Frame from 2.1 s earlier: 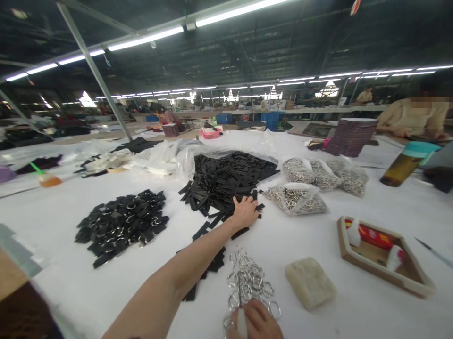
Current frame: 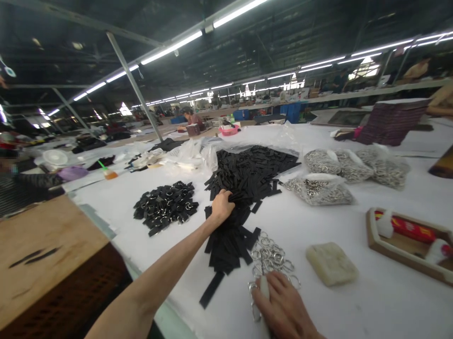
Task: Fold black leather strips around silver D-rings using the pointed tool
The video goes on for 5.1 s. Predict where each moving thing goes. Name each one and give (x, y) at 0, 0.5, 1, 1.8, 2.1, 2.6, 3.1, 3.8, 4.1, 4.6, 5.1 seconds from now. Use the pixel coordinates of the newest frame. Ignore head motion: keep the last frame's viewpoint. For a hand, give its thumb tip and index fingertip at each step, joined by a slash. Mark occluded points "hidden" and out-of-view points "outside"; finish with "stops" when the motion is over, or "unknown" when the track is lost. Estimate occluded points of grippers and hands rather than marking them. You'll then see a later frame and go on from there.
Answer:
white-handled pointed awl: (264, 286) (268, 299) (274, 305) (259, 330) (253, 323) (302, 279) (320, 262) (315, 267) (317, 265) (307, 269) (305, 271)
black leather strip: (212, 288) (212, 288) (215, 294) (232, 248) (235, 229) (257, 238) (286, 257) (283, 262) (282, 260) (280, 254) (274, 245)
silver D-ring: hidden hidden hidden hidden hidden hidden (296, 242) (291, 246) (291, 248) (283, 250) (277, 245)
bunch of black leather strips: (231, 209) (230, 225) (230, 219) stops
left hand: (235, 200)/(233, 196) (218, 240)/(228, 222) (215, 303)/(217, 295) (238, 242)/(239, 243) (239, 227)/(240, 227) (261, 238)/(259, 236) (291, 260)/(294, 261) (286, 259)/(293, 247) (288, 258)/(290, 245) (285, 254)/(287, 244) (281, 249)/(282, 245)
right hand: (262, 290)/(253, 292) (265, 295)/(254, 297) (271, 298)/(261, 306) (264, 337)/(249, 332) (263, 333)/(245, 326) (289, 273)/(285, 269) (306, 253)/(306, 247) (302, 263)/(299, 258) (301, 257)/(301, 248) (296, 266)/(290, 260) unknown

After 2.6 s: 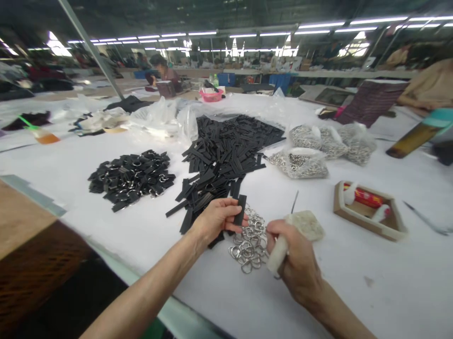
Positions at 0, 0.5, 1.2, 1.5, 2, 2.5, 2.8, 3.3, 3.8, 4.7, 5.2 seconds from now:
white-handled pointed awl: (282, 245) (298, 229) (294, 233) (296, 232) (287, 236) (285, 237) (284, 238) (291, 227) (291, 225) (293, 228) (290, 229)
black leather strip: (240, 210) (268, 227) (264, 230) (264, 230) (262, 224) (258, 216) (259, 217) (268, 213) (268, 215) (271, 222) (270, 220)
silver D-ring: hidden (277, 212) (273, 216) (273, 217) (265, 220) (259, 215) (261, 220) hidden hidden (274, 238) (274, 236)
left hand: (244, 209)/(241, 207) (272, 228)/(274, 229) (268, 228)/(273, 216) (269, 227)/(271, 215) (267, 224)/(268, 214) (263, 219)/(264, 215) (262, 218)/(257, 216) (272, 223)/(274, 220) (272, 223)/(272, 226) (275, 230)/(276, 222) (275, 227)/(276, 231)
right hand: (270, 240)/(267, 237) (286, 221)/(287, 216) (282, 230)/(281, 226) (281, 225)/(283, 218) (277, 233)/(272, 229) unknown

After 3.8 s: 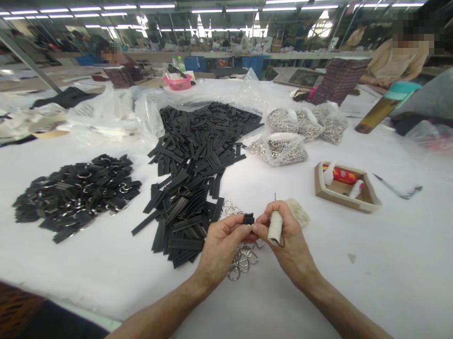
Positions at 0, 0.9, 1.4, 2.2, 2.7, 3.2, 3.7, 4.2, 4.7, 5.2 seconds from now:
white-handled pointed awl: (275, 224) (277, 226) (275, 228) (274, 228) (273, 230) (308, 219) (346, 207) (324, 208) (349, 210) (326, 217)
black leather strip: (248, 219) (252, 226) (252, 224) (250, 224) (250, 224) (246, 226) (252, 225) (255, 229) (255, 230) (259, 233)
left hand: (254, 226)/(255, 228) (258, 233)/(260, 221) (259, 228)/(260, 232) (257, 228)/(256, 232) (257, 227)/(258, 232) (253, 223)/(252, 229) (260, 225)/(257, 228) (262, 229)/(261, 234) (260, 229)/(263, 235) (264, 235)/(269, 239)

